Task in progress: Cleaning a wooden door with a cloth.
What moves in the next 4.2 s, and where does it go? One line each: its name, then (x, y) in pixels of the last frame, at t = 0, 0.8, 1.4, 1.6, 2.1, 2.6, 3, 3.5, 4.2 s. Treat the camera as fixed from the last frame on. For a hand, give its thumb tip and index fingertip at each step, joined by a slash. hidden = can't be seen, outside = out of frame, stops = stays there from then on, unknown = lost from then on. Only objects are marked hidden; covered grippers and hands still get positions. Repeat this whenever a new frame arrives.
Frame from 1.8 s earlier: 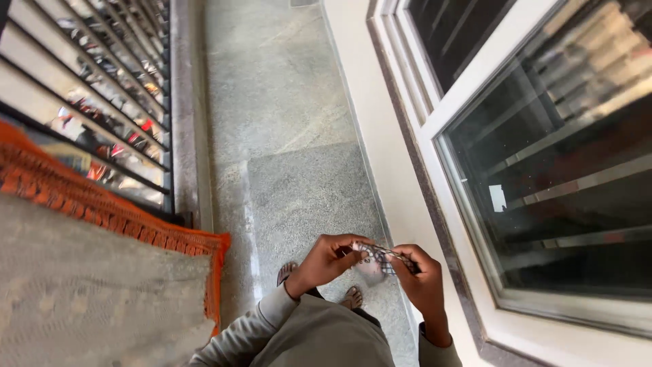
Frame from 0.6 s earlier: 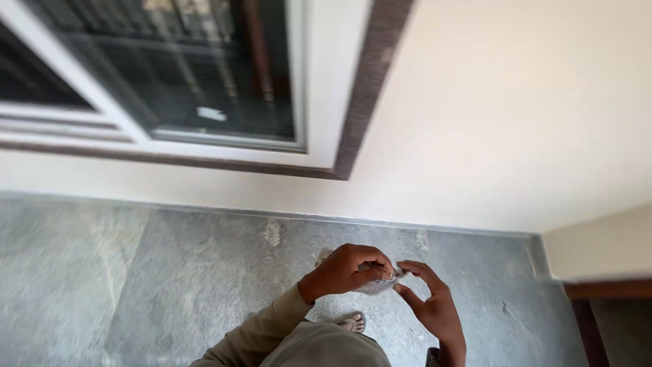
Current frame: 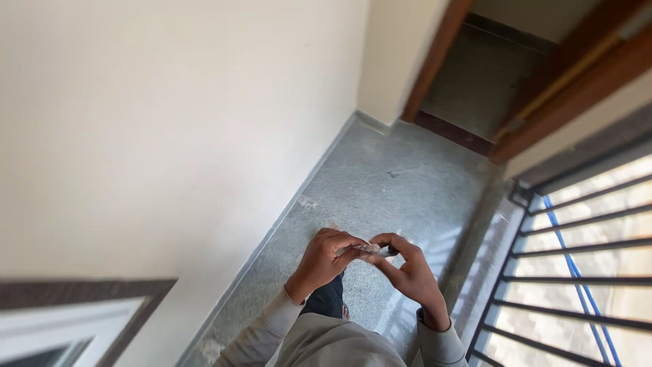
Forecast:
checkered cleaning cloth: (369, 249) (422, 138) (477, 100) (507, 76) (523, 23) outside outside outside outside
left hand: (362, 253)/(363, 245) (407, 139)/(409, 138) (425, 92)/(425, 96) (458, 57)/(459, 59) (517, 13)/(511, 24) outside outside outside outside
right hand: (371, 252)/(371, 242) (455, 138)/(453, 135) (538, 85)/(534, 85) (568, 72)/(563, 74) (550, 16)/(547, 20) outside outside outside outside

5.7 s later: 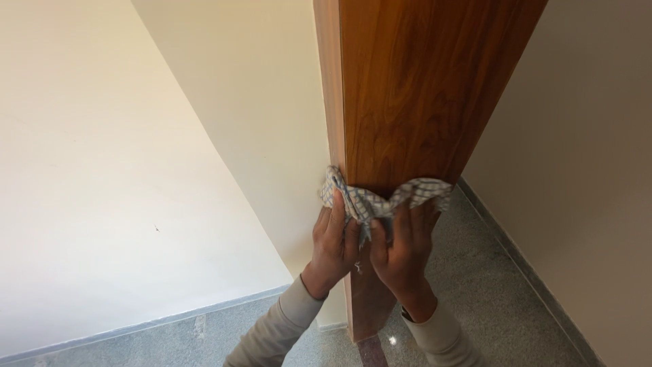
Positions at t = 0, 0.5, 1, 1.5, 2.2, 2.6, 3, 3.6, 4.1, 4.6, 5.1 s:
checkered cleaning cloth: (379, 202) (385, 184) (390, 181) (380, 208) (388, 200) (408, 192) (418, 195) (389, 254) (391, 222) (399, 211) (402, 205)
left hand: (353, 218)/(335, 187) (359, 205)/(360, 178) (358, 210)/(336, 179) (364, 233)/(358, 202) (393, 245)/(373, 199) (430, 249)/(410, 195) (461, 253)/(441, 202) (398, 304)/(385, 261) (401, 285)/(377, 222) (425, 269)/(403, 207) (427, 274)/(411, 207)
right hand: (379, 219)/(410, 187) (386, 199)/(410, 168) (391, 194)/(418, 162) (380, 225)/(383, 198) (396, 224)/(419, 187) (409, 215)/(435, 177) (430, 207)/(437, 183) (375, 269)/(398, 237) (383, 230)/(406, 209) (401, 222)/(427, 191) (399, 223)/(421, 194)

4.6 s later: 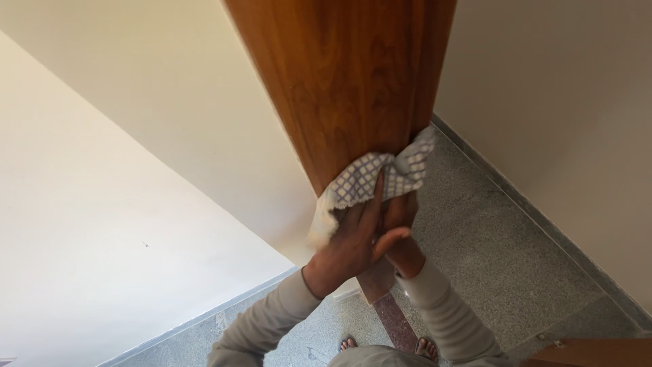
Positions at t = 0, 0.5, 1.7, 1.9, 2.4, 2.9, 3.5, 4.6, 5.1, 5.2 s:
checkered cleaning cloth: (371, 177) (372, 171) (360, 179) (349, 167) (440, 241) outside outside outside outside hidden
left hand: (408, 231)/(373, 173) (408, 236)/(380, 172) (392, 240)/(355, 182) (394, 223)/(341, 168) (405, 239)/(420, 211) (569, 353)/(583, 343) (645, 343)/(644, 339) outside outside outside
right hand: (376, 189)/(397, 150) (373, 190)/(391, 155) (362, 194)/(381, 161) (360, 179)/(382, 147) (521, 261)/(524, 252) outside outside outside outside unknown

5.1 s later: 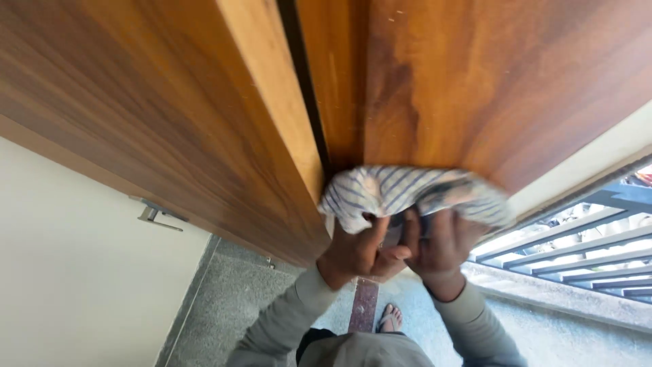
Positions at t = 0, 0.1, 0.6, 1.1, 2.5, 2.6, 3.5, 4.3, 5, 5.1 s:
checkered cleaning cloth: (410, 194) (432, 183) (429, 174) (413, 159) (418, 187) (395, 189) (432, 158) (442, 157) (433, 162) (414, 183)
left hand: (405, 254)/(391, 200) (402, 241)/(385, 185) (421, 228)/(407, 185) (415, 223)/(415, 175) (406, 248)/(397, 181) (400, 253)/(402, 186) (403, 247)/(393, 157) (416, 251)/(387, 167) (410, 252)/(395, 155) (417, 267)/(398, 192)
right hand: (412, 215)/(446, 196) (433, 210)/(483, 188) (425, 205)/(485, 192) (414, 191)/(454, 164) (394, 217)/(419, 192) (391, 213)/(404, 186) (408, 190)/(433, 174) (401, 197)/(436, 176) (399, 197)/(438, 170) (390, 209)/(417, 185)

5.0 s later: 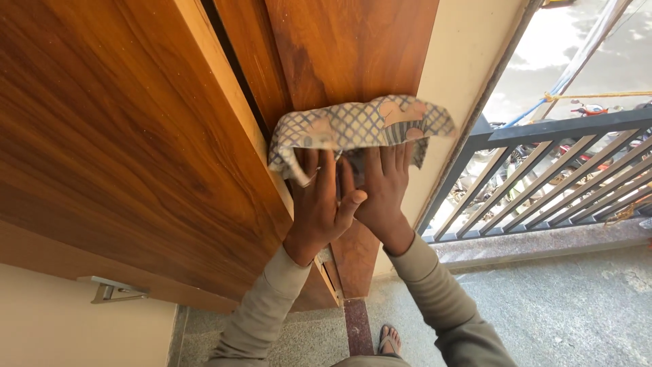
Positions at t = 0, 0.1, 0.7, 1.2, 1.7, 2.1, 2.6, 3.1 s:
checkered cleaning cloth: (357, 126) (350, 151) (354, 120) (343, 151) (342, 135) (346, 123) (351, 144) (340, 153)
left hand: (363, 196)/(328, 132) (374, 214)/(341, 163) (358, 198)/(318, 131) (375, 221)/(340, 151) (361, 214)/(336, 143) (360, 209)/(328, 134) (370, 216)/(333, 153) (377, 229)/(343, 156)
right hand: (342, 165)/(362, 133) (340, 181)/(353, 152) (344, 163)/(361, 133) (346, 177)/(357, 150) (339, 171)/(346, 147) (333, 157)/(347, 124) (340, 167)/(348, 140) (336, 177)/(342, 147)

